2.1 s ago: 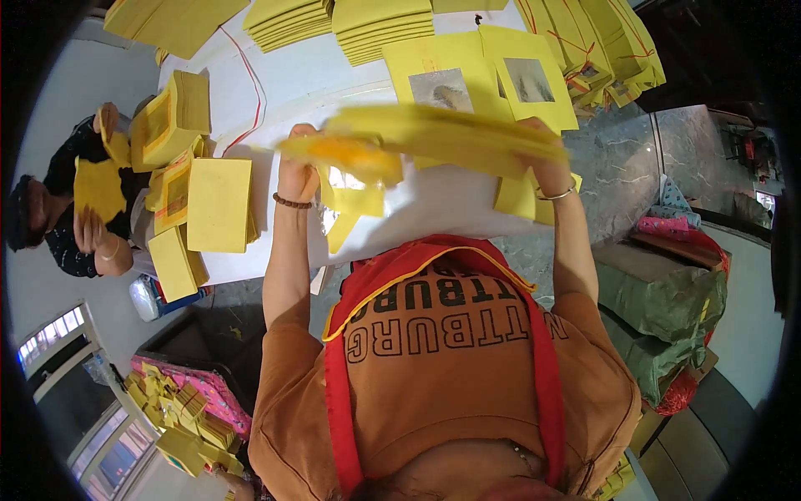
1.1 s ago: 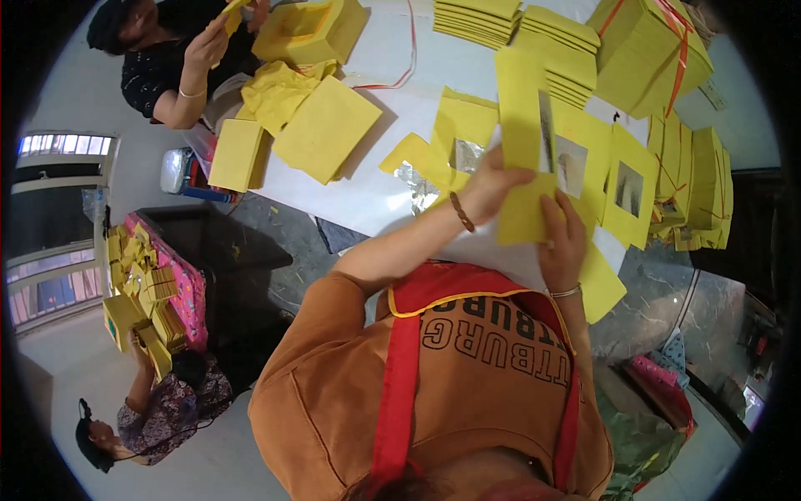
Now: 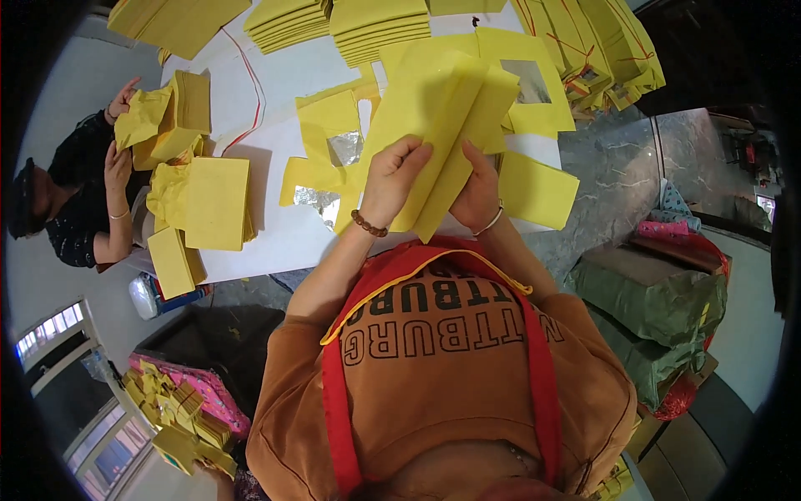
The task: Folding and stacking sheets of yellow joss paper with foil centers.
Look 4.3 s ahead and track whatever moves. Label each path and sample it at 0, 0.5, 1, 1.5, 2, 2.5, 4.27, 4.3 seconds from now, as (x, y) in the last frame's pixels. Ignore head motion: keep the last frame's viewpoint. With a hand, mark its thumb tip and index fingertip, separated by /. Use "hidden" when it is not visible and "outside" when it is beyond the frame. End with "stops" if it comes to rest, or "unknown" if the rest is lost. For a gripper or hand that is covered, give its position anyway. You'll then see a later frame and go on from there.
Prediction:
thin stack of yellow joss paper: (444, 125) (436, 127) (436, 134) (444, 109) (501, 107) (548, 104) (534, 138) (533, 138)
whole yellow sheet with foil center: hidden hidden hidden hidden (347, 147) (390, 209) (394, 217) (394, 217)
torn yellow sheet with foil patch: (333, 128) (333, 128) (333, 128) (333, 128) (333, 128) (333, 128) (353, 196) (358, 205)
left hand: (428, 152)/(433, 154) (430, 162)/(436, 165) (373, 135)/(388, 132) (384, 137)/(396, 134) (316, 177)/(320, 147) (362, 228)/(356, 207) (322, 181)/(312, 169) (332, 194)/(322, 183)
right hand: (471, 138)/(438, 128) (474, 141)/(439, 133) (472, 139)/(442, 130) (418, 147)/(400, 141) (551, 127)/(526, 111) (612, 130)/(596, 103) (589, 157)/(570, 137) (588, 155)/(568, 136)

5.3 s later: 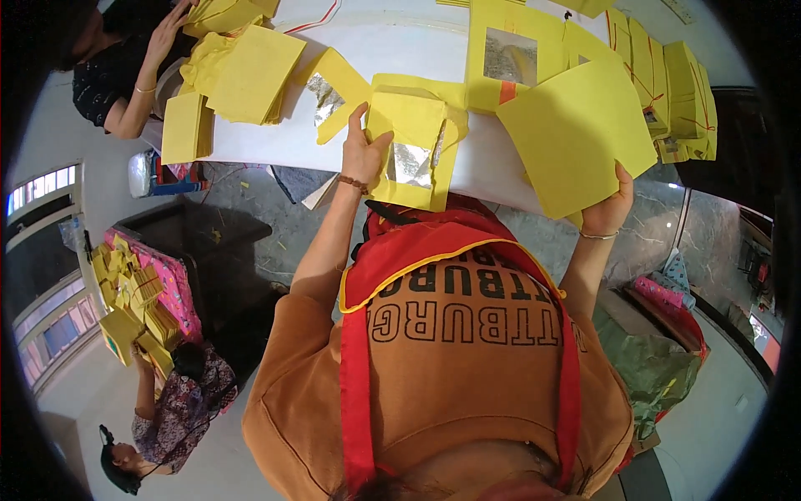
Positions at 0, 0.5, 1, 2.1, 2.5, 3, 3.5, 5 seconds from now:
thin stack of yellow joss paper: (578, 135) (579, 143) (582, 144) (575, 143) (567, 141) (565, 138) hidden (551, 131)
torn yellow sheet with foil patch: (408, 140) (392, 152) (402, 146) (407, 147) (400, 155) (397, 152) (394, 152) (401, 133)
left hand: (389, 139)/(369, 108) (377, 148)/(354, 115) (377, 144)/(361, 114) (424, 116)/(429, 98) (427, 119)/(438, 92) (404, 122)/(428, 105) (405, 105)/(409, 93) (373, 124)/(361, 95)

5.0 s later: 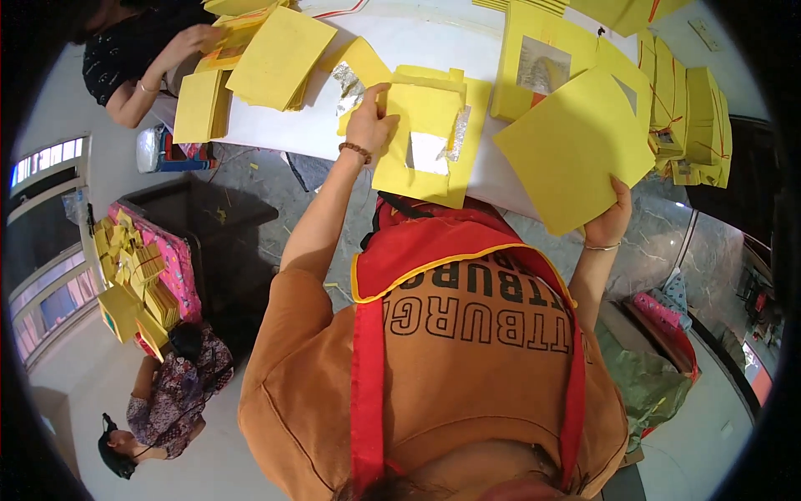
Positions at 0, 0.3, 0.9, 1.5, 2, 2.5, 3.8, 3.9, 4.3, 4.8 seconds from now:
thin stack of yellow joss paper: (576, 148) (574, 147) (568, 93) (562, 95) stops
torn yellow sheet with foil patch: (423, 130) (418, 127) (418, 135) (421, 135) (414, 150) (411, 140) (429, 126) (428, 125) (427, 126) (421, 123)
left hand: (396, 120)/(387, 89) (395, 110)/(391, 85) (391, 119)/(390, 98) (391, 120)/(391, 99) (381, 137)/(378, 106) (382, 127)/(377, 105) (403, 116)/(400, 100) stops
right hand: (617, 181)/(605, 157) (617, 181)/(605, 157) (608, 110)/(595, 101) (598, 114)/(605, 104) (443, 125)/(447, 103) (444, 106)/(454, 89) (446, 103)/(452, 83) (445, 102)/(452, 83) (441, 104)/(450, 86) (420, 128)/(427, 96)

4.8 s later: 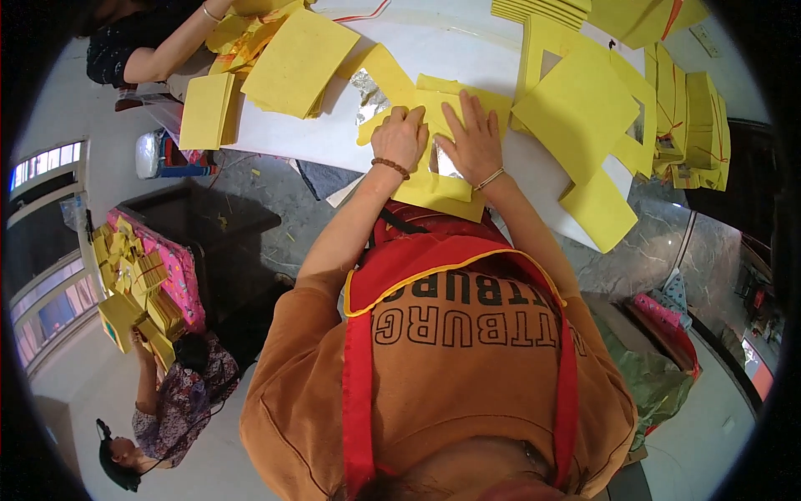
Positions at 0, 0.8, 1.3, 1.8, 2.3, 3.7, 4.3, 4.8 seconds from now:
L-shaped torn yellow foil scrap: (377, 90) (377, 89) (363, 93) (365, 87) (366, 104) (365, 127) stops
left hand: (423, 126)/(421, 112) (382, 134)/(387, 109) (424, 140)/(430, 114) (388, 125)/(379, 101) (405, 120)/(380, 108) (328, 245)/(325, 232) (272, 243)/(272, 231) (154, 239)/(153, 233)
right hand: (441, 139)/(448, 106) (431, 155)/(447, 115) (430, 160)/(439, 120) (431, 159)/(441, 118) (439, 161)/(446, 118) (454, 145)/(462, 104) (353, 176)/(354, 160) (265, 224)/(266, 216)

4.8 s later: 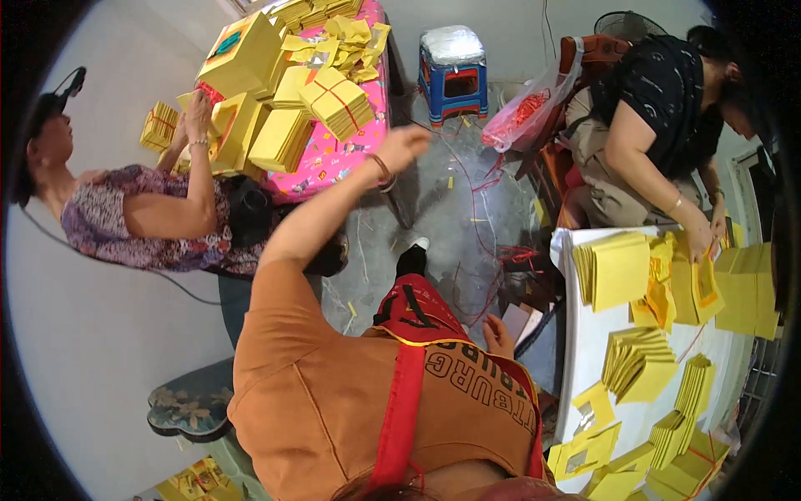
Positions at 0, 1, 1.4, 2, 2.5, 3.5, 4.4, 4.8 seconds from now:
bunch of crumpled yellow paper scraps: (340, 48) (340, 48) (342, 60) (286, 38) (382, 24) (655, 423) (655, 404) (653, 403)
left hand: (426, 146)/(430, 138) (292, 43)/(298, 29) (343, 66)/(338, 56) (276, 35)/(287, 17) outside (668, 404)/(680, 399) (645, 379)/(664, 363) (664, 372)/(683, 360)
right hand: (486, 326)/(488, 316) (442, 216)/(450, 218) (434, 220)/(444, 221) (431, 211)/(439, 209) (436, 272)/(449, 263) (516, 496)/(521, 488) outside/(570, 495) outside/(555, 498)

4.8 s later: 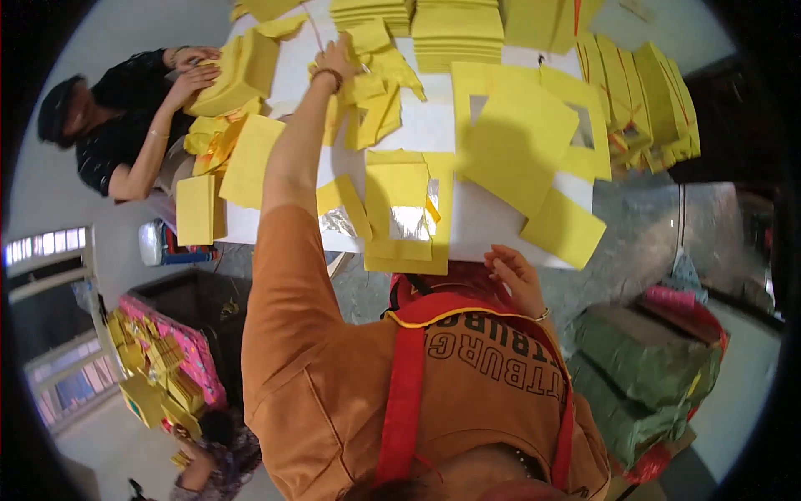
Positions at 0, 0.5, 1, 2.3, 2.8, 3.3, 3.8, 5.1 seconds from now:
bunch of crumpled yellow paper scraps: (370, 83) (359, 117) stops
left hand: (352, 64)/(338, 37) (284, 23)/(276, 10) (417, 228)/(389, 197) (420, 246)/(415, 221) (420, 249)/(419, 223) (418, 235)/(415, 209) (377, 221)/(382, 203) unknown
right hand: (497, 262)/(492, 247) (483, 256)/(478, 241) (446, 209)/(448, 193) (423, 212)/(421, 182) (420, 212)/(413, 185) (418, 223)/(411, 186) (417, 230)/(409, 188) (416, 227)/(412, 181)

